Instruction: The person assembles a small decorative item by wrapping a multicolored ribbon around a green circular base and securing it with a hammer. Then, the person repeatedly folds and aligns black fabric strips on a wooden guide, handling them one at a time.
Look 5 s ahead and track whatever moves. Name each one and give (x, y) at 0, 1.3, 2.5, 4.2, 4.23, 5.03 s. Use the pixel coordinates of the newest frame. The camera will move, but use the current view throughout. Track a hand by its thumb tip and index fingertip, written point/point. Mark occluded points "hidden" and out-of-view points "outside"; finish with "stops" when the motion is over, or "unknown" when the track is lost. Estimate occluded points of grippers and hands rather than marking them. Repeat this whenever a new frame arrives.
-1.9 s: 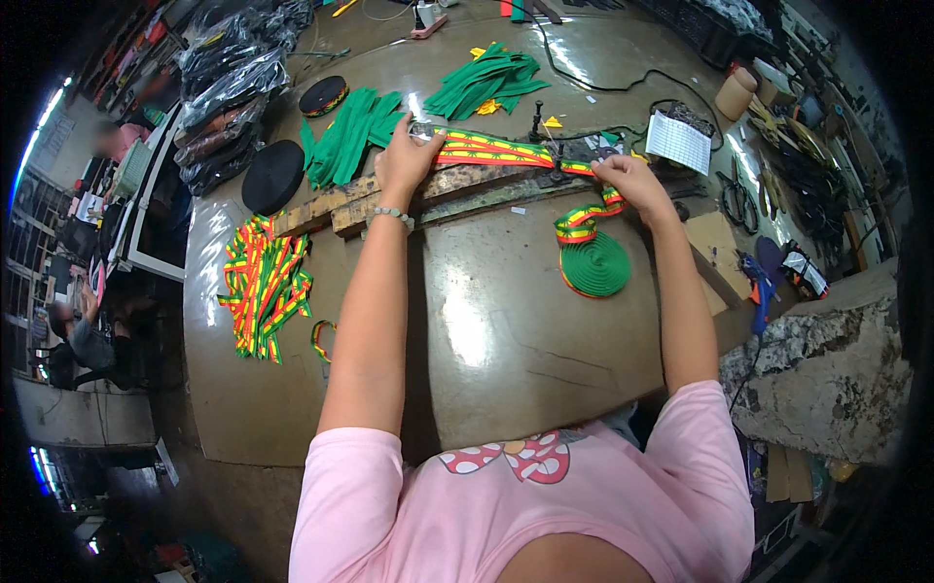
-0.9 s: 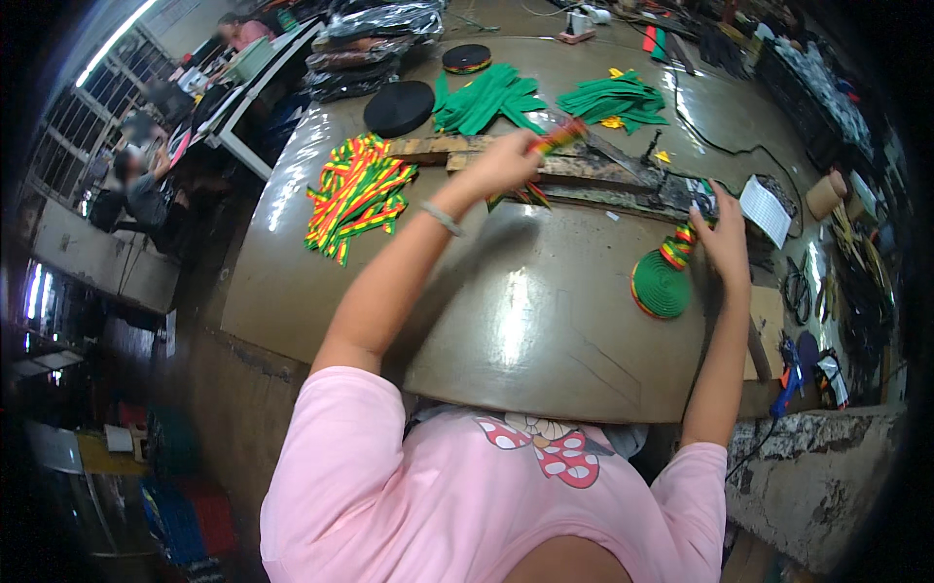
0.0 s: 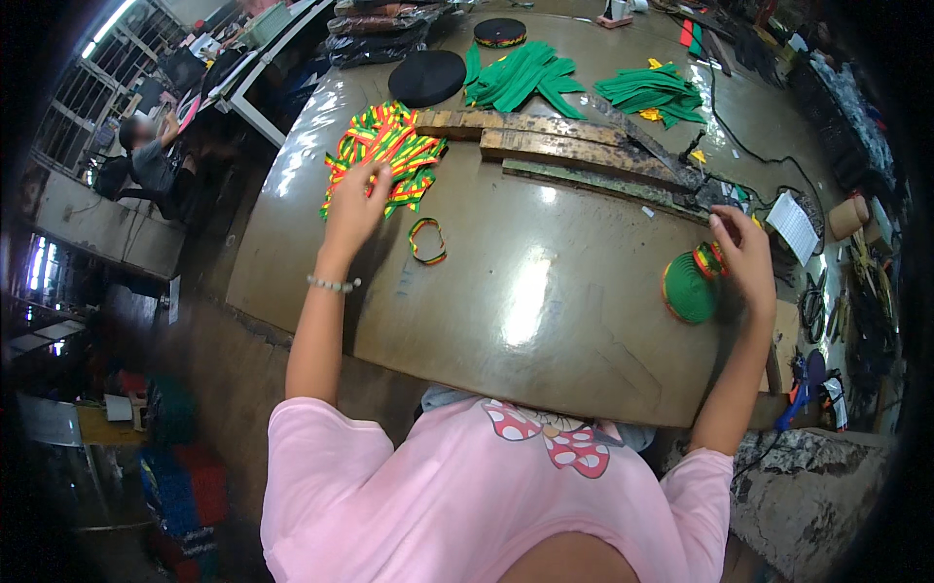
green roll of red-yellow striped ribbon: (689, 289) (689, 289) (696, 309) (690, 399) (689, 396) (679, 287)
left hand: (392, 178)/(385, 168) (367, 171)/(359, 154) (693, 315)/(721, 298) (711, 386)/(723, 374) (708, 379)/(718, 368) (685, 302)/(689, 289)
right hand: (713, 222)/(714, 212) (747, 242)/(731, 226) (700, 396)/(699, 381) (656, 418)/(694, 409) (656, 417)/(693, 407) (704, 313)/(712, 284)

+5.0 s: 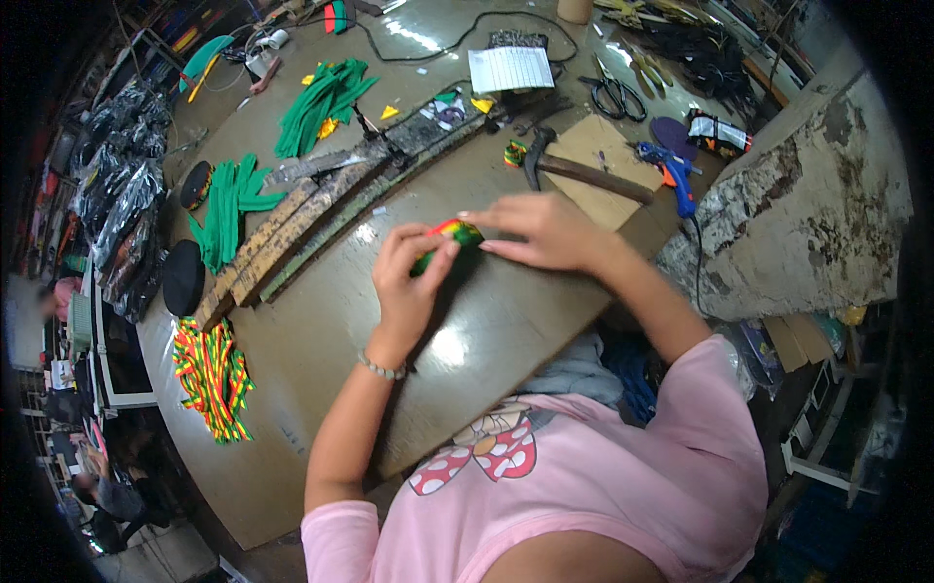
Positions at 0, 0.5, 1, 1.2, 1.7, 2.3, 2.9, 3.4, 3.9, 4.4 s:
green roll of red-yellow striped ribbon: (445, 245) (441, 261) stops
claw hammer with wooden handle: (575, 171) (575, 171) (575, 171) (575, 171) (575, 171) (575, 171) (512, 190) (503, 203) (523, 183) (506, 210)
left hand: (461, 251)/(451, 239) (451, 263)/(438, 255) (449, 265)/(432, 261) (454, 266)/(437, 260) (453, 269)/(439, 260) (447, 262)/(440, 254) (444, 262)/(443, 251) (440, 260)/(438, 249) (449, 265)/(414, 238) (442, 263)/(403, 233)
right hand: (494, 234)/(472, 207) (506, 43)/(499, 36) (477, 98)/(471, 98) (470, 223)/(467, 220) (469, 245)/(463, 239) (530, 195)/(529, 167) (532, 202)/(521, 226) (524, 215)/(522, 229) (520, 225)/(522, 208) (513, 236)/(515, 226)

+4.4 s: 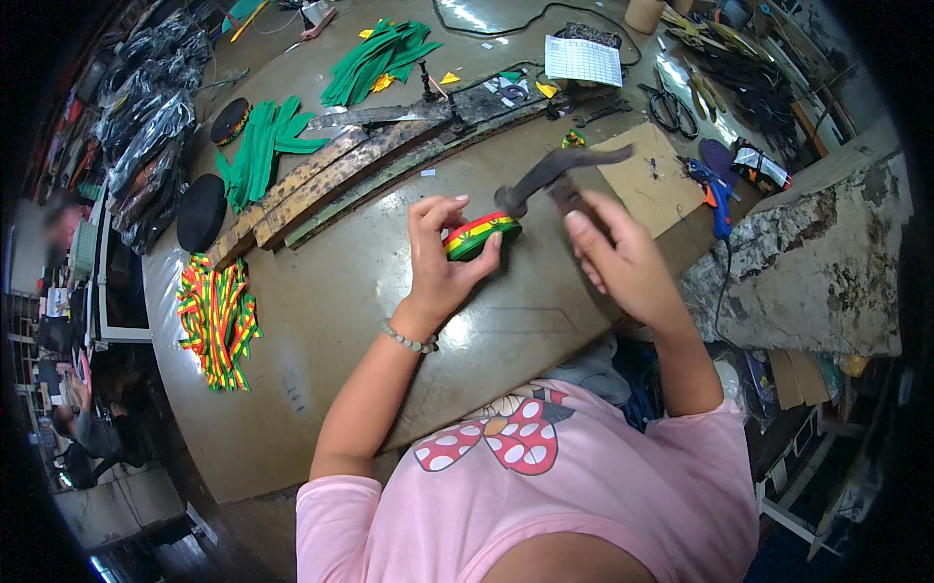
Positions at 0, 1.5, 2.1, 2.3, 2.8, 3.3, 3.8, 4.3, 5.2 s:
green roll of red-yellow striped ribbon: (482, 236) (213, 134) (228, 113) stops
claw hammer with wooden handle: (568, 194) (616, 197) (617, 198) (612, 197) (622, 118) (619, 144) stops
large roll of black webbing: (201, 213) (201, 213) (207, 215) (208, 212) (201, 205) (446, 265) (465, 261) (484, 255) (473, 252)
left hand: (489, 236)/(459, 197) (193, 136)/(200, 141) (208, 216)/(173, 213) (196, 207)/(176, 210) (165, 193)/(149, 183) (465, 280)/(437, 234) (481, 275)/(466, 250) (473, 276)/(463, 256) (400, 243)/(385, 228)
right hand: (574, 221)/(571, 212) (623, 209)/(630, 188) (623, 211)/(630, 188) (620, 211)/(627, 187) (631, 139)/(636, 121) (498, 251)/(477, 227) (514, 245)/(499, 228) (581, 47)/(577, 38) (517, 237)/(520, 180)

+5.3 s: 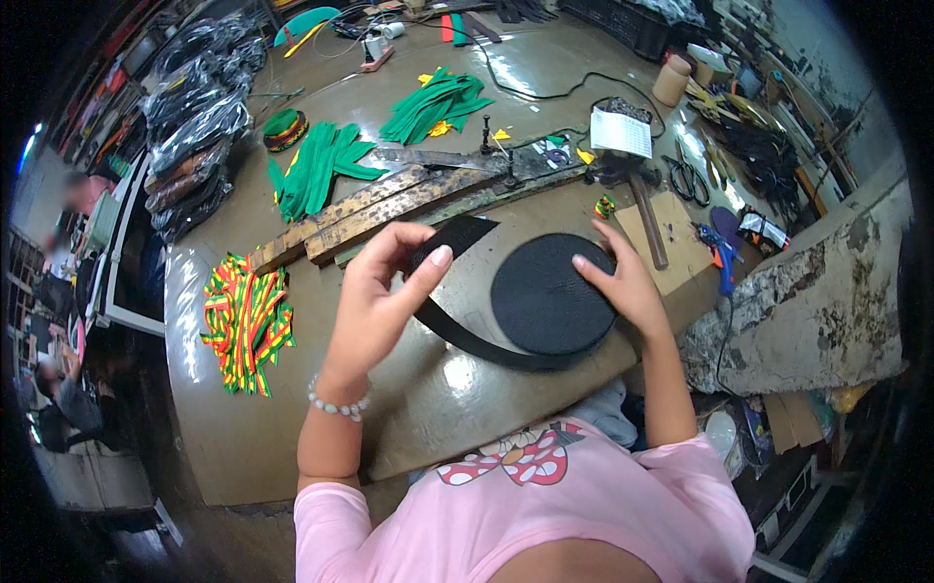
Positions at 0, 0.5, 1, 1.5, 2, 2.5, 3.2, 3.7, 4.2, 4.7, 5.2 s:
bunch of cut black webbing strips: hidden hidden hidden hidden (445, 156) (401, 166) (452, 160) (400, 169) (448, 168) (455, 162) (434, 170)
left hand: (452, 254)/(444, 240) (347, 123)/(356, 128) (378, 150)/(367, 160) (379, 150)/(374, 171) (377, 157)/(371, 148) (388, 154)/(385, 169) (388, 154)/(384, 169) (377, 152)/(382, 164) (388, 154)/(385, 168) (389, 157)/(385, 169) (384, 161)/(388, 164)
right hand: (570, 258)/(583, 222) (542, 183)/(540, 188) (515, 129)/(532, 141) (528, 159)/(544, 173) (445, 116)/(453, 119) (398, 149)/(411, 143) (539, 161)/(550, 171) (390, 142)/(397, 138) (492, 120)/(514, 125) (539, 160)/(554, 175) (414, 122)/(424, 121)

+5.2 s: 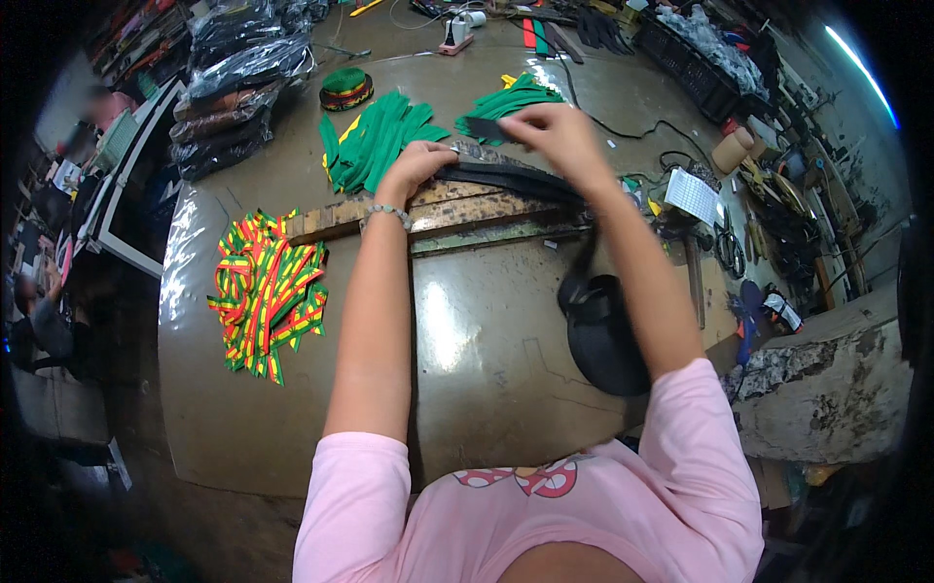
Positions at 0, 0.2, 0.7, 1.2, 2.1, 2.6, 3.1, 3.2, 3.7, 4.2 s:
bunch of cut black webbing strips: (505, 178) (471, 169) (516, 179) (518, 175) (507, 181) (516, 178) (474, 175) (461, 169) (511, 180) (515, 176)
right hand: (514, 127)/(520, 128) (480, 144)/(489, 143) (586, 151)/(600, 153) (608, 204)/(615, 216) (533, 149)/(548, 149) (604, 203)/(610, 217) (482, 132)/(484, 129) (470, 142)/(474, 138) (591, 150)/(603, 154) (605, 203)/(611, 218)

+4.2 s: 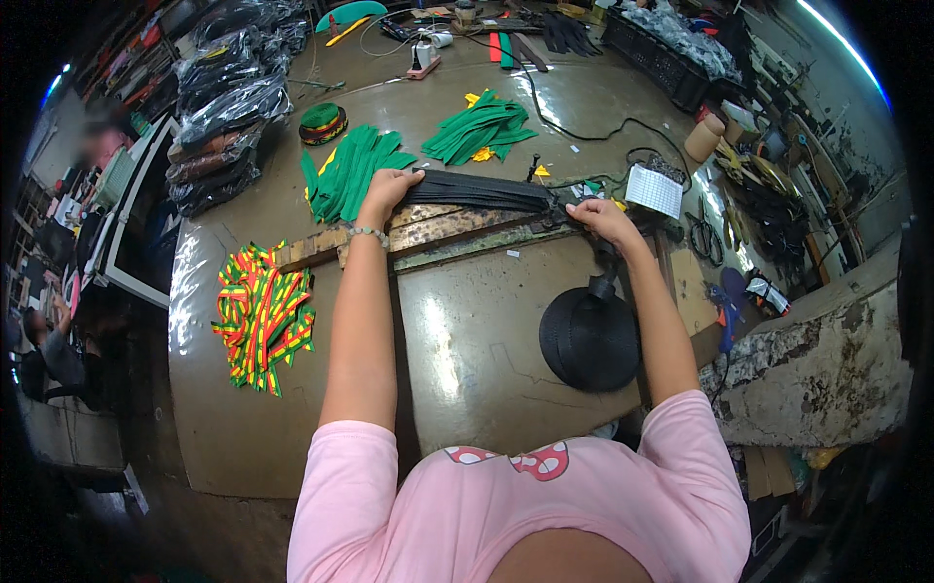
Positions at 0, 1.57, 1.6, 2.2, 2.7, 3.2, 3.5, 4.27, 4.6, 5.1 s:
bunch of cut black webbing strips: (482, 191) (479, 190) (480, 190) (435, 195) (457, 191) (442, 193) (476, 195) (470, 194) (437, 193) (475, 196)
right hand: (569, 208)/(577, 221) (575, 200)/(587, 210) (577, 193)/(588, 203) (430, 171)/(439, 166) (492, 203)/(500, 208) (464, 196)/(492, 209) (582, 170)/(588, 190) (514, 159)/(512, 159) (443, 172)/(443, 165) (569, 168)/(580, 179)

